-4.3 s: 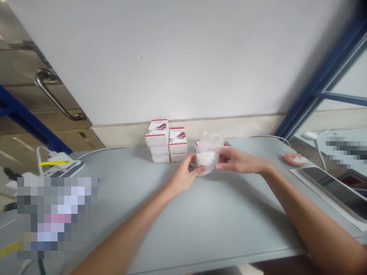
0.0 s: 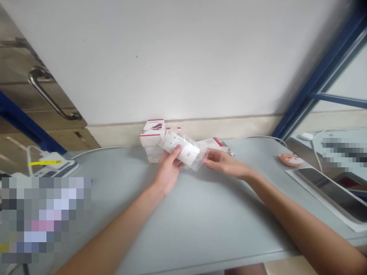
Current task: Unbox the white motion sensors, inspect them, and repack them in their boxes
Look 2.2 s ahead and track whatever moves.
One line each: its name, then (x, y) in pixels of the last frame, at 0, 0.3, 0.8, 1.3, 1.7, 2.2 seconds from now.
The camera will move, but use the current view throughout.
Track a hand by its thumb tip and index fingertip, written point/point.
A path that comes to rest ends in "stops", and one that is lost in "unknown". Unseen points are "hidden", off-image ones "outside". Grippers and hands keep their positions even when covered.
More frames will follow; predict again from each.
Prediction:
white motion sensor in clear plastic bag: (182, 150) (185, 151) (184, 149) (185, 151) (191, 148) (191, 152)
left hand: (181, 145)/(181, 140) (183, 146)/(182, 140) (183, 146)/(181, 138) (188, 150)/(183, 139) (189, 153)/(188, 141) (196, 159)/(190, 144)
right hand: (202, 161)/(200, 163) (199, 160)/(201, 168) (199, 159)/(202, 166) (200, 152)/(202, 156) (206, 149)/(208, 152) (207, 156)/(205, 151)

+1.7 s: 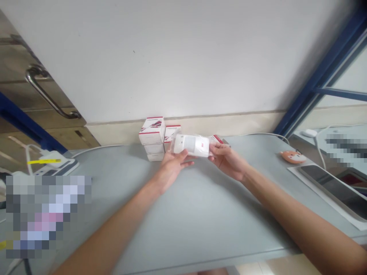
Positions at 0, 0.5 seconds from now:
left hand: (189, 150)/(188, 139) (196, 157)/(190, 141)
right hand: (207, 146)/(209, 149) (207, 154)/(206, 148)

